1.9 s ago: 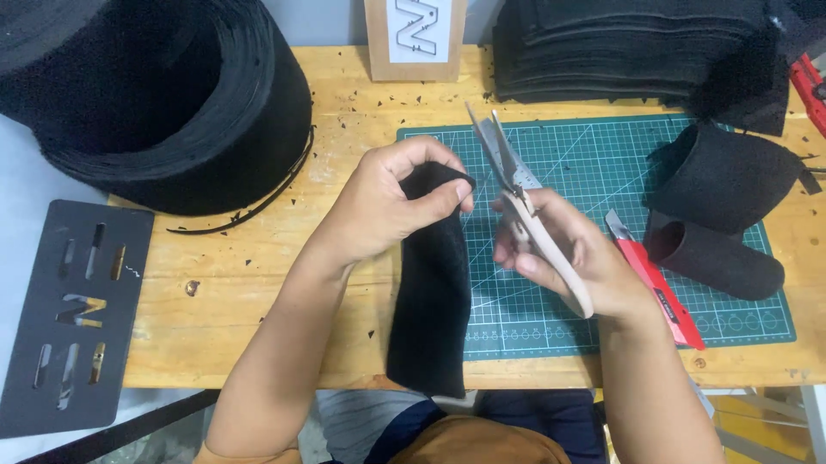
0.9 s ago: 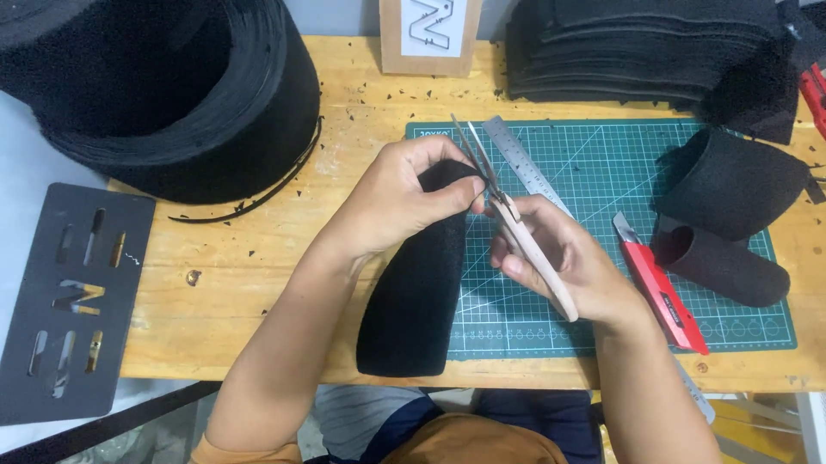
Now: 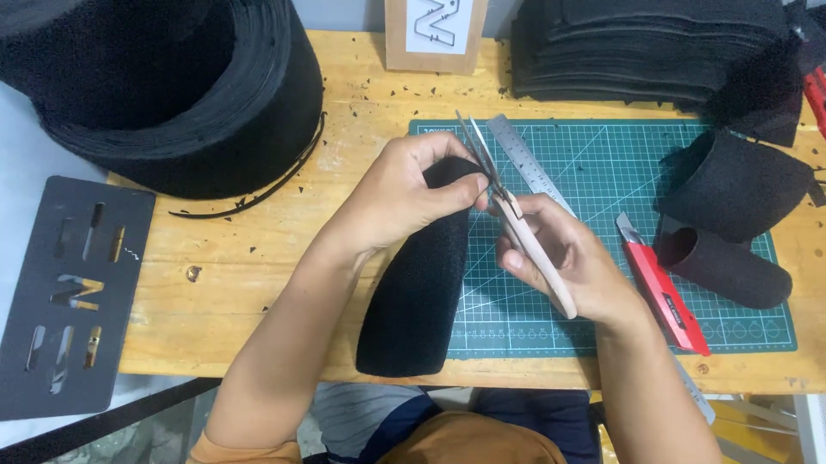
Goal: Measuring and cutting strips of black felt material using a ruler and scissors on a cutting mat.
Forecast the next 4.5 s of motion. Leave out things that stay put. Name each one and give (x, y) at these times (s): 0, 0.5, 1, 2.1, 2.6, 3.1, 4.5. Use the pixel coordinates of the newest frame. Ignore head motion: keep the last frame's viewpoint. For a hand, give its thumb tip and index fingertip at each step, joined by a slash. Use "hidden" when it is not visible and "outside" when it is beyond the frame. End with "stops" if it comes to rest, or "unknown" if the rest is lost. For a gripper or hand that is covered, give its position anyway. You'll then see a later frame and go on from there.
beige-handled scissors: (514, 217) (511, 213) (537, 191) (539, 191) (526, 201) (523, 202) (522, 208)
black felt strip: (419, 273) (418, 274) (420, 271) (478, 270) (481, 270) (478, 270) (470, 277)
left hand: (491, 187)/(490, 177) (492, 185)/(490, 177) (487, 177)/(487, 169) (490, 166)/(496, 151) (486, 165)/(499, 155) (485, 175)/(501, 165) (491, 173)/(498, 167)
right hand: (499, 261)/(490, 218) (497, 253)/(492, 216) (523, 231)/(505, 192) (506, 230)/(531, 177) (503, 236)/(540, 173) (503, 231)/(538, 168) (513, 250)/(507, 211)

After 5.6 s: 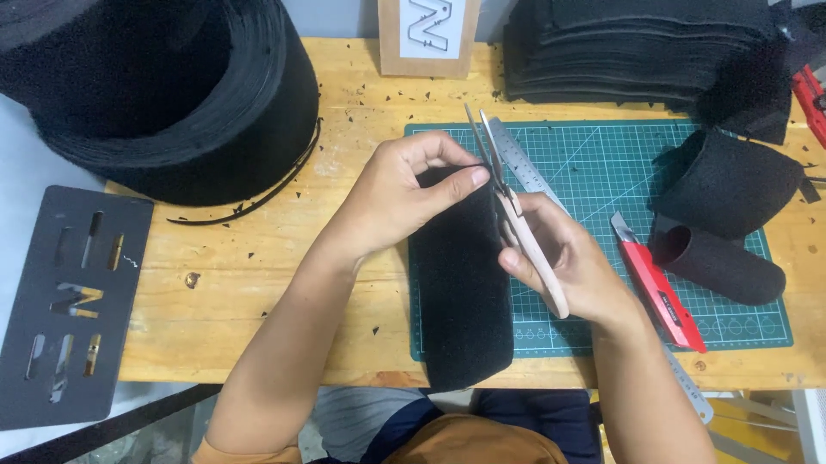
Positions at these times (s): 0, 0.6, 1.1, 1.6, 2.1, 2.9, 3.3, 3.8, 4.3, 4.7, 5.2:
beige-handled scissors: (512, 215) (511, 212) (510, 212) (507, 205) (537, 179) (584, 159) (614, 158) (619, 154) (613, 154) (592, 155) (549, 187)
black felt strip: (463, 277) (457, 277) (456, 277) (454, 277) (472, 269) (489, 246) (493, 273) (493, 267) (488, 261) (463, 250) (440, 248)
left hand: (483, 176)/(484, 167) (481, 177)/(479, 168) (481, 179)/(481, 169) (481, 178)/(482, 166) (479, 171)/(485, 148) (483, 160)/(495, 143) (515, 185)/(529, 157) (499, 171)/(508, 130) (491, 168)/(490, 145) (482, 148)/(478, 135) (489, 167)/(493, 155)
right hand: (498, 255)/(495, 215) (499, 252)/(495, 212) (498, 252)/(497, 215) (495, 254)/(494, 223) (498, 229)/(512, 185) (529, 194)/(569, 161) (551, 187)/(608, 154) (553, 183)/(607, 152) (550, 185)/(599, 151) (536, 195)/(575, 160) (532, 228)/(526, 191)

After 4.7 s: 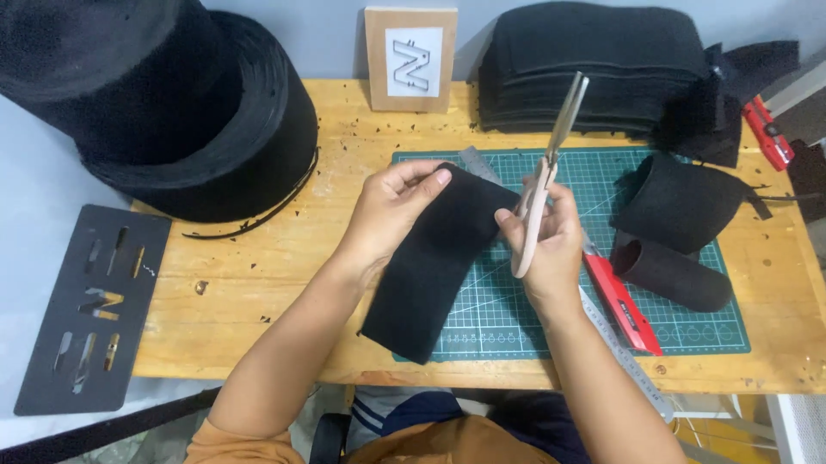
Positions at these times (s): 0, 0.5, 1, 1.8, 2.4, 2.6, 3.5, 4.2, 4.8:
beige-handled scissors: (543, 178) (506, 204) (481, 222) (474, 226) (471, 226) (471, 225) (473, 224) (509, 194) (624, 162)
black felt strip: (435, 259) (409, 255) (409, 254) (403, 258) (402, 258) (402, 258) (402, 261) (401, 259) (469, 167)
left hand: (446, 172)/(445, 161) (447, 187)/(452, 178) (447, 189)/(448, 179) (441, 197)/(442, 185) (441, 196)/(442, 189) (440, 197)/(442, 189) (444, 200)/(446, 192) (447, 196)/(449, 184) (395, 155)/(386, 139)
right hand: (497, 212)/(531, 182) (492, 239)/(489, 209) (467, 271)/(461, 230) (464, 276)/(454, 234) (458, 273)/(450, 230) (455, 271)/(449, 228) (449, 270)/(450, 231) (474, 235)/(494, 198) (557, 185)/(604, 170)

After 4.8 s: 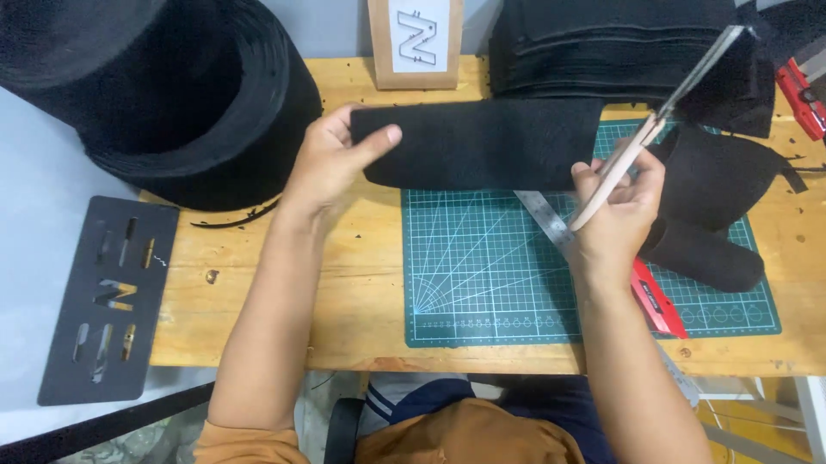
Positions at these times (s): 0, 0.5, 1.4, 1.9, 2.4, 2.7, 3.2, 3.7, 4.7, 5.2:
beige-handled scissors: (648, 134) (577, 144) (515, 175) (567, 154) (546, 162) (532, 166) (507, 171) (502, 185) (487, 195) (486, 195)
black felt strip: (480, 144) (447, 146) (447, 276) (466, 257) (451, 249) (444, 258) (430, 258) (418, 238) (409, 239) (407, 239)
left hand: (402, 134)/(392, 118) (347, 116)/(347, 98) (460, 191)/(461, 177) (462, 186)/(465, 147) (484, 182)/(477, 162) (488, 185)/(486, 171) (465, 181)/(465, 167) (449, 168)/(453, 156) (448, 188)/(456, 166) (451, 186)/(457, 168)
right hand: (575, 161)/(626, 143) (537, 181)/(575, 156) (477, 216)/(502, 175) (509, 184)/(546, 158) (499, 192)/(535, 160) (487, 202)/(520, 166) (472, 208)/(495, 173) (483, 215)/(503, 163) (484, 221)/(495, 171) (484, 219)/(494, 174)

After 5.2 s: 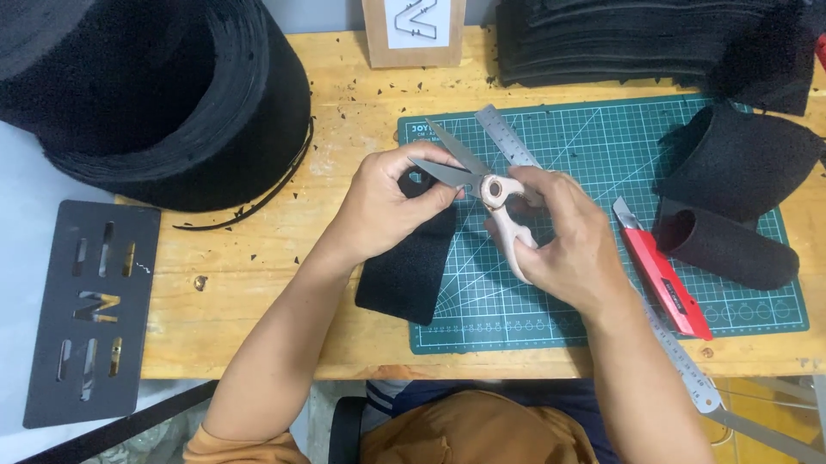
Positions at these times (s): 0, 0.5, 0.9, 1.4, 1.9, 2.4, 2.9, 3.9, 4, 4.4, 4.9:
beige-handled scissors: (498, 196) (496, 198) (495, 199) (495, 200) (534, 163) (534, 169) (569, 144) (525, 161) (526, 162) (610, 131) (575, 139)
black felt strip: (410, 249) (410, 249) (409, 250) (409, 255) (407, 256) (426, 266) (448, 233) (450, 163) (446, 155) (465, 131) (421, 103)
left hand: (459, 188)/(466, 167) (459, 187)/(467, 169) (460, 191)/(467, 171) (460, 190)/(465, 171) (460, 174)/(466, 167) (474, 185)/(472, 160) (459, 159)/(454, 126) (368, 112)/(358, 95) (359, 111)/(349, 97) (387, 106)/(355, 93) (345, 98)/(329, 87)
right hand: (496, 222)/(508, 172) (494, 224)/(508, 170) (494, 226)/(504, 175) (485, 227)/(500, 178) (503, 206)/(522, 170) (480, 218)/(504, 174) (512, 186)/(538, 158) (487, 210)/(510, 175) (490, 209)/(517, 168) (551, 171)/(593, 136) (544, 186)/(590, 149)

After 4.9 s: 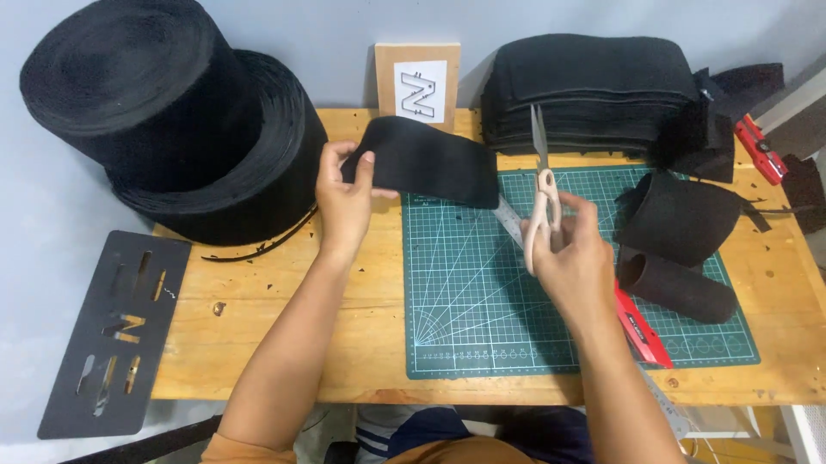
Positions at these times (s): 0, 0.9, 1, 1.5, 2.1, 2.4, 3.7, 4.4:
beige-handled scissors: (546, 192) (504, 266) stops
black felt strip: (425, 161) (435, 161) (439, 160) (419, 159) (494, 154) (515, 141) (600, 57) (595, 69)
left hand: (365, 156)/(353, 147) (379, 156)/(366, 149) (390, 156)/(375, 149) (393, 160)/(381, 148) (394, 156)/(384, 149) (421, 150)/(409, 146) (522, 60)/(513, 71) (584, 101)/(584, 66)
right hand: (523, 227)/(558, 200) (523, 248)/(537, 242) (518, 198)/(547, 172) (534, 158)/(494, 159) (578, 155)/(589, 148) (618, 134)/(628, 119) (699, 48)/(690, 46) (601, 75)/(600, 57)

